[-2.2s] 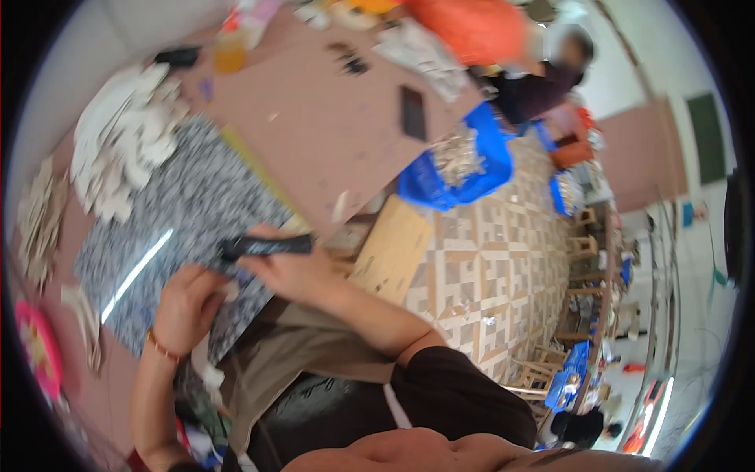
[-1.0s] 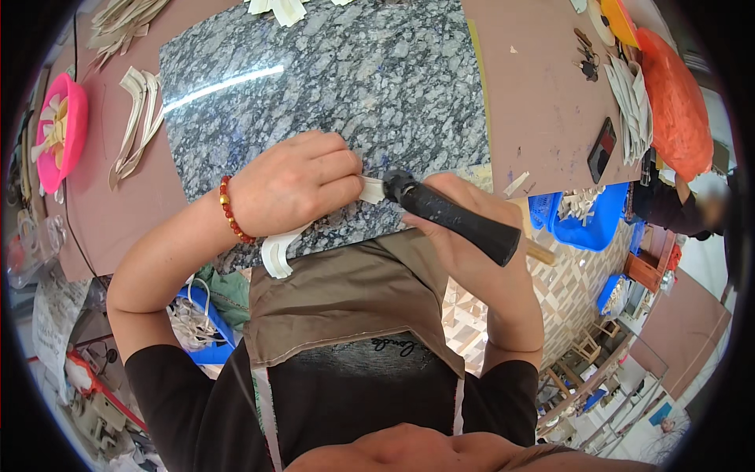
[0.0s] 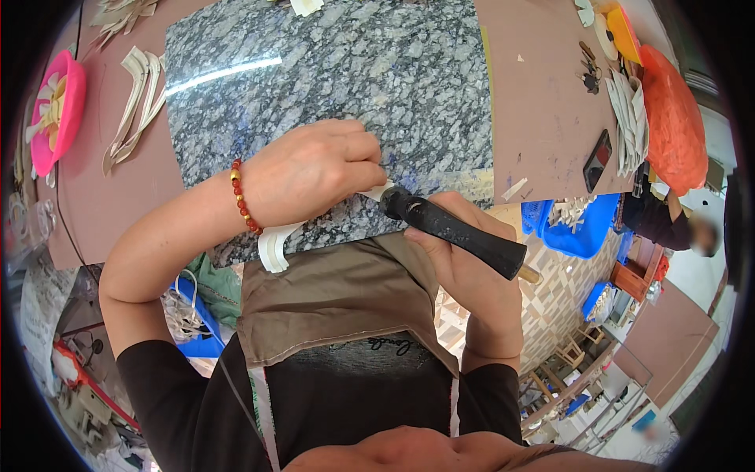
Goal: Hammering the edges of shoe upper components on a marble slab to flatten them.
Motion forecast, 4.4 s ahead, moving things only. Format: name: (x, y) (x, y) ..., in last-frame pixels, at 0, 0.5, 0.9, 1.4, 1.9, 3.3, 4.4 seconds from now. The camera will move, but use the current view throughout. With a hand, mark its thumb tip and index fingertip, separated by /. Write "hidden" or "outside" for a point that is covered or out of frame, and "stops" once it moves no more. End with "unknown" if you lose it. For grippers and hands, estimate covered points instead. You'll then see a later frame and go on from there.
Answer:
black hammer with wooden handle: (453, 229) (469, 214) (443, 212) (450, 203) (427, 202) (380, 244) (453, 247)
curved cream shoe upper strip: (309, 217) (312, 222) (314, 217) (321, 207) (321, 207) (323, 208) (377, 225)
left hand: (356, 188)/(379, 179) (349, 199)/(371, 186) (341, 193)/(358, 179) (329, 195)/(344, 176) (322, 200)/(340, 167) (298, 240)/(309, 214) (352, 216)/(369, 204)
right hand: (408, 229)/(426, 218) (424, 213)/(440, 199) (401, 207)/(418, 195) (400, 202)/(420, 190) (381, 200)/(399, 186) (350, 228)/(363, 212) (405, 239)/(422, 229)

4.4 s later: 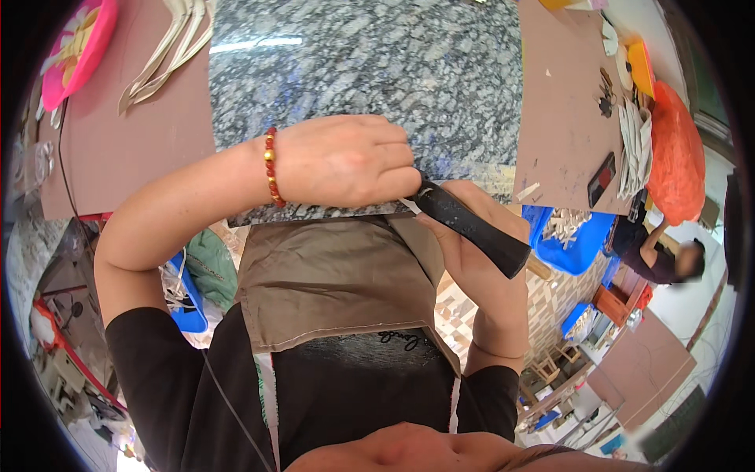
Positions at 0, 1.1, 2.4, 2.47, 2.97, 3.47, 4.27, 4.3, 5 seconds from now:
black hammer with wooden handle: (470, 224) (454, 219) (436, 219) (445, 213) (442, 215) (452, 220) (474, 227) (473, 227) (467, 257)
curved cream shoe upper strip: (399, 197) (380, 180) (369, 177) (373, 180) (363, 186) (363, 184) (385, 179) (386, 178) (271, 145)
left hand: (376, 185)/(394, 175) (347, 179)/(371, 160) (339, 204)/(364, 177) (339, 203)/(362, 176) (329, 208)/(344, 191) (336, 216)/(344, 189) (352, 188)/(371, 162) (353, 188)/(369, 164) (294, 180)/(300, 141)
right hand: (425, 212)/(443, 204) (412, 211)/(431, 197) (403, 204)/(416, 189) (403, 203)/(416, 189) (399, 206)/(416, 191) (397, 203)/(409, 185) (432, 226)/(450, 216) (432, 226)/(449, 216) (419, 262)/(438, 238)

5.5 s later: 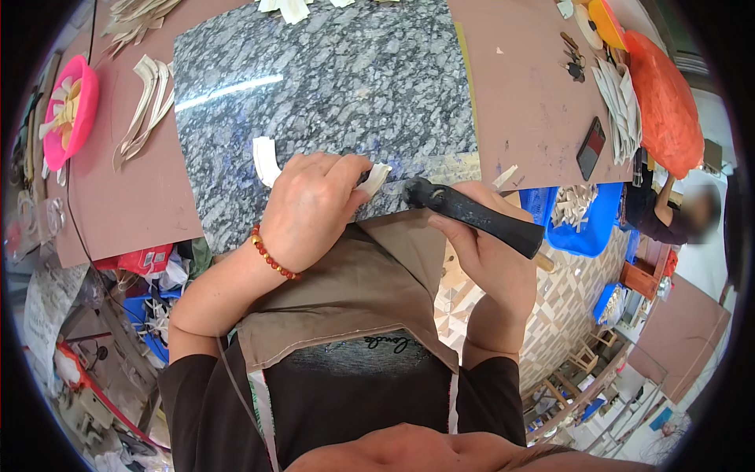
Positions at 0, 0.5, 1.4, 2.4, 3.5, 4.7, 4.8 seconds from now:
black hammer with wooden handle: (474, 214) (436, 183) (433, 201) (441, 224) (430, 181) (410, 213) (413, 210)
curved cream shoe upper strip: (316, 189) (311, 194) (311, 200) (329, 204) (342, 180) (350, 163) (355, 160)
left hand: (361, 191)/(365, 171) (358, 197)/(361, 182) (350, 203)/(365, 188) (304, 222)/(313, 209) (305, 214)/(325, 187) (322, 202)/(318, 190) (328, 196)/(326, 183)
right hand: (430, 216)/(449, 200) (403, 182)/(418, 169) (399, 187)/(417, 178) (388, 226)/(398, 205) (382, 182)/(395, 165) (368, 209)/(379, 200) (368, 209)/(382, 199)

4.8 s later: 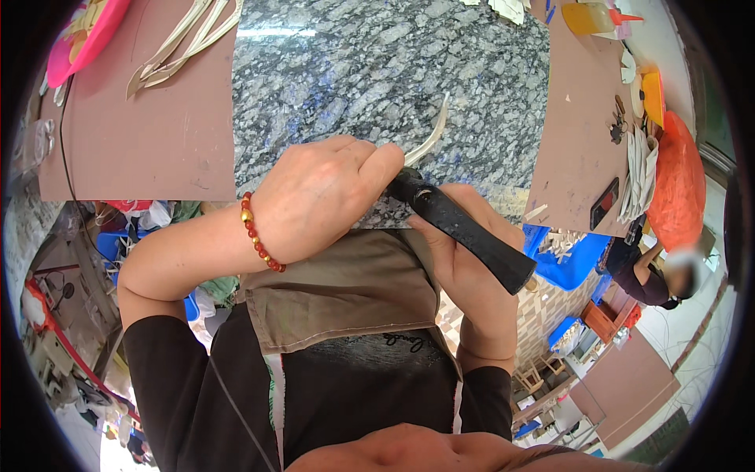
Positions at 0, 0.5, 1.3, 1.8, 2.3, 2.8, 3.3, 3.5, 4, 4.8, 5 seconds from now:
black hammer with wooden handle: (460, 228) (462, 224) (479, 221) (452, 218) (424, 246) (439, 247) (424, 223) (403, 222) (536, 177) (498, 176) (496, 176)
curved cream shoe upper strip: (409, 158) (420, 152) (379, 174) (371, 182) (390, 177) (398, 177) (399, 175) (402, 172) (415, 175) (338, 186) (367, 180)
left hand: (369, 184)/(376, 173) (373, 172)/(391, 161) (342, 204)/(364, 178) (321, 199)/(349, 176) (319, 207)/(340, 189) (308, 211)/(328, 193) (322, 203)/(320, 188) (322, 203)/(314, 177) (406, 191)/(429, 164) (283, 142)/(295, 119) (359, 181)/(388, 155)
right hand: (416, 214)/(434, 208) (415, 210)/(435, 208) (425, 206)/(443, 194) (404, 206)/(423, 197) (399, 228)/(408, 216) (387, 243)/(398, 227) (393, 231)/(403, 210) (380, 226)/(388, 200) (506, 180)/(511, 175) (472, 175)/(479, 171) (469, 175)/(476, 170)

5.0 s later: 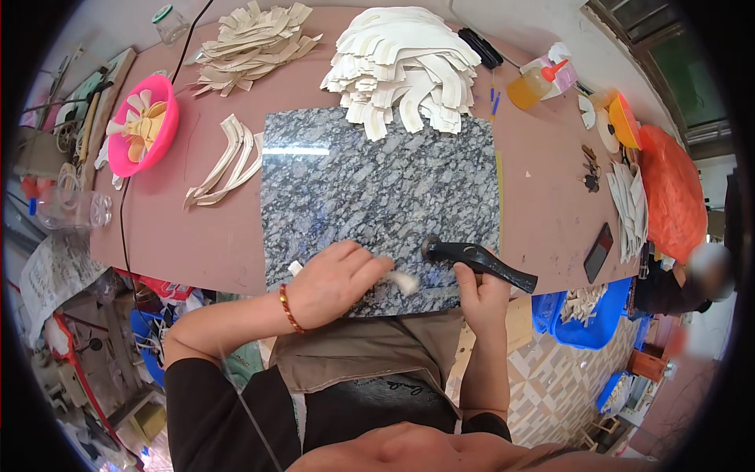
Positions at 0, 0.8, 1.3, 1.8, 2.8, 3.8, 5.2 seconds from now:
black hammer with wooden handle: (478, 258) (460, 261) (460, 254) (503, 270) (470, 270) (471, 215) (450, 310)
curved cream shoe upper strip: (366, 277) (259, 196) (198, 145) stops
stack of white shoe upper strips: (401, 40) (407, 37) (453, 24) (390, 173) stops
curved white shoe upper strip: hidden hidden hidden hidden (434, 172) (203, 219) (348, 294)
left hand: (363, 279)/(381, 256) (381, 67)/(391, 24) (399, 10)/outside (379, 220)/(402, 150) (415, 178)/(437, 167) (229, 143)/(259, 125) (375, 280)/(388, 273)
right hand: (453, 262)/(460, 258) (430, 263)/(440, 260) (429, 256)/(439, 252) (479, 269)/(487, 259) (442, 271)/(457, 249) (441, 213)/(460, 192) (423, 307)/(436, 288)

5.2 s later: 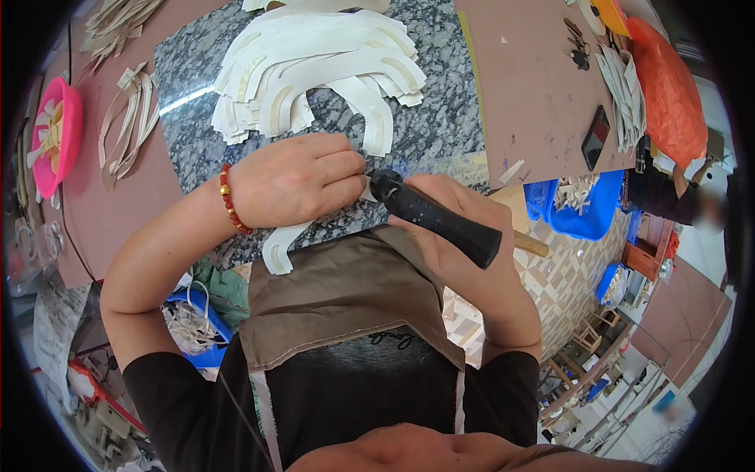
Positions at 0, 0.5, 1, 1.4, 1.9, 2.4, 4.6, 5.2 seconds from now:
black hammer with wooden handle: (436, 217) (439, 209) (419, 206) (430, 205) (399, 204) (398, 196) (393, 227) (417, 224)
curved white shoe upper strip: (309, 221) (317, 214) (309, 222) (329, 203) (318, 196) (330, 169) (319, 211) (341, 210)
left hand: (338, 196)/(351, 183) (328, 198)/(345, 176) (324, 210)/(346, 180) (320, 219)/(334, 189) (311, 208)/(324, 188) (317, 169)/(332, 157) (286, 250)/(299, 220) (331, 202)/(346, 186)
right hand: (402, 218)/(412, 193) (395, 210)/(408, 190) (385, 208)/(397, 189) (387, 208)/(402, 185) (359, 213)/(373, 183) (370, 197)/(400, 185) (361, 239)/(360, 215) (378, 229)/(390, 209)

